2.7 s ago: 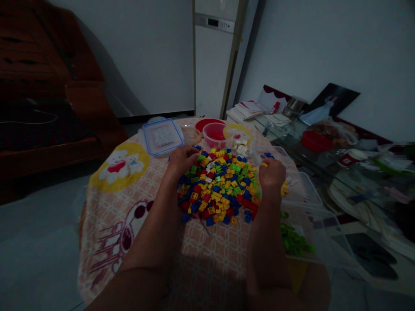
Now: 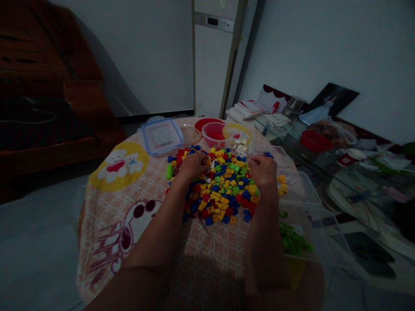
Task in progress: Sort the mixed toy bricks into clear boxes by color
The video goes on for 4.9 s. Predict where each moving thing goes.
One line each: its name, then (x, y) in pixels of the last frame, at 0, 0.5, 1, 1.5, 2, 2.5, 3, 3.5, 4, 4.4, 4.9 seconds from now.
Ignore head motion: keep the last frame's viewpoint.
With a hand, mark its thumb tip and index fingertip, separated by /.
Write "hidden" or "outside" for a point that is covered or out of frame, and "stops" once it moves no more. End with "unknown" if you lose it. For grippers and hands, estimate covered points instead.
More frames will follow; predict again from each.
left hand: (207, 168)/(209, 162) (214, 170)/(215, 163) (221, 170)/(225, 160) (222, 171)/(227, 167) (214, 164)/(218, 161) stops
right hand: (248, 161)/(244, 163) (229, 164)/(225, 165) (232, 162)/(228, 158) (263, 163)/(259, 159) (238, 171)/(230, 169) (233, 174)/(230, 171) (250, 168)/(246, 164) (264, 164)/(264, 159) (242, 170)/(235, 162) (247, 167)/(241, 161) (264, 170)/(259, 165)

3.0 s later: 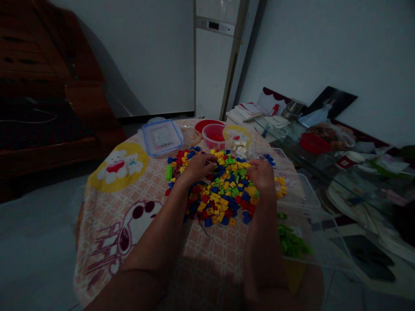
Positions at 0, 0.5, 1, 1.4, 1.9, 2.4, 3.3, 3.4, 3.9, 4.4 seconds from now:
right hand: (250, 170)/(246, 165) (264, 165)/(264, 161) (242, 171)/(235, 163) (246, 169)/(240, 163) (264, 171)/(258, 166) (246, 168)/(241, 161) (245, 170)/(241, 167) (244, 170)/(241, 166) (244, 166)/(242, 160) (266, 167)/(263, 161)

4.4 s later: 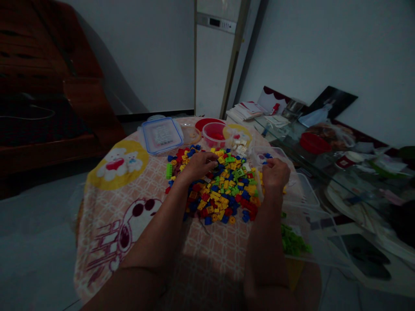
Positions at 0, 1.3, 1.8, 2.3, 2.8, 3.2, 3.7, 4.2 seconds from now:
left hand: (215, 164)/(219, 161) (214, 163)/(218, 160) (214, 163)/(217, 160) (226, 166)/(230, 159) (227, 166)/(229, 162) (223, 163)/(229, 162) (213, 158)/(216, 157) (213, 158)/(217, 157)
right hand: (265, 166)/(263, 160) (237, 166)/(232, 162) (250, 162)/(248, 160) (234, 166)/(234, 161) (228, 162)/(228, 161) (230, 164)/(226, 160) (271, 163)/(268, 158) (231, 165)/(224, 167)

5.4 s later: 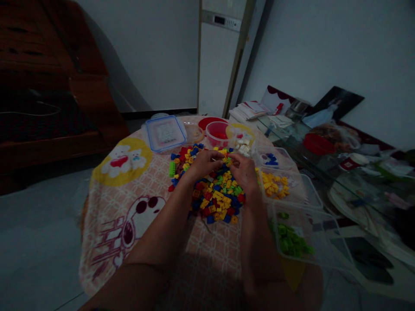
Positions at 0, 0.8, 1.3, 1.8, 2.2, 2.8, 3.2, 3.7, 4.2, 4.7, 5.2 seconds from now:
small yellow toy brick: (225, 161) (227, 162) (258, 164) hidden hidden hidden hidden hidden hidden hidden hidden
right hand: (231, 166)/(224, 157) (228, 166)/(221, 146) (259, 166)/(255, 157) (243, 165)/(239, 160) (231, 175)/(224, 171) (236, 168)/(230, 163) (240, 167)/(235, 164) (258, 165)/(252, 163) (255, 163)/(250, 162) (241, 168)/(236, 166) (249, 165)/(244, 161)

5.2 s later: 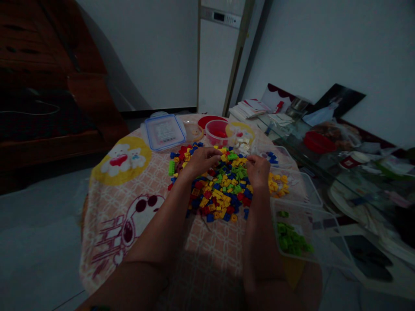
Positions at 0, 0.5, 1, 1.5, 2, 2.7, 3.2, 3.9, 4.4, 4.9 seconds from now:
small yellow toy brick: hidden hidden hidden (234, 166) (256, 169) hidden hidden hidden hidden hidden
right hand: (249, 163)/(243, 159) (265, 164)/(260, 161) (236, 183)/(234, 182) (237, 176)/(231, 172) (262, 171)/(256, 168) (243, 179)/(238, 179) (240, 180)/(237, 178) (265, 168)/(264, 163) (230, 173)/(228, 173) (226, 174)/(225, 176)

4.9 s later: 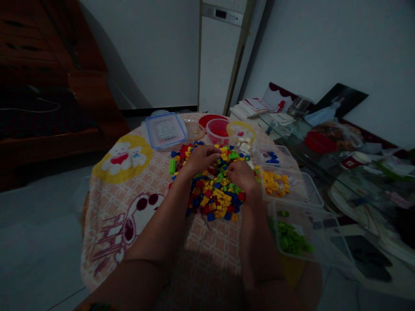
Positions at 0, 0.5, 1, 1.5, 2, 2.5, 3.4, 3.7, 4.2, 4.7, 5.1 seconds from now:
left hand: (219, 157)/(222, 156) (218, 156)/(222, 156) (219, 157)/(222, 156) (218, 156)/(221, 156) (213, 155)/(217, 155) (206, 163)/(201, 170) (215, 155)/(219, 154) (213, 154)/(216, 153) (221, 171)/(222, 170) (220, 175)/(224, 172) (219, 170)/(223, 168)
right hand: (227, 173)/(226, 176) (256, 168)/(254, 170) (245, 170)/(243, 170) (225, 185)/(227, 182) (243, 173)/(241, 172) (273, 163)/(272, 161) (236, 173)/(231, 175) (229, 177)/(220, 173) (232, 178)/(225, 173) (230, 176)/(227, 174) (249, 172)/(246, 169)

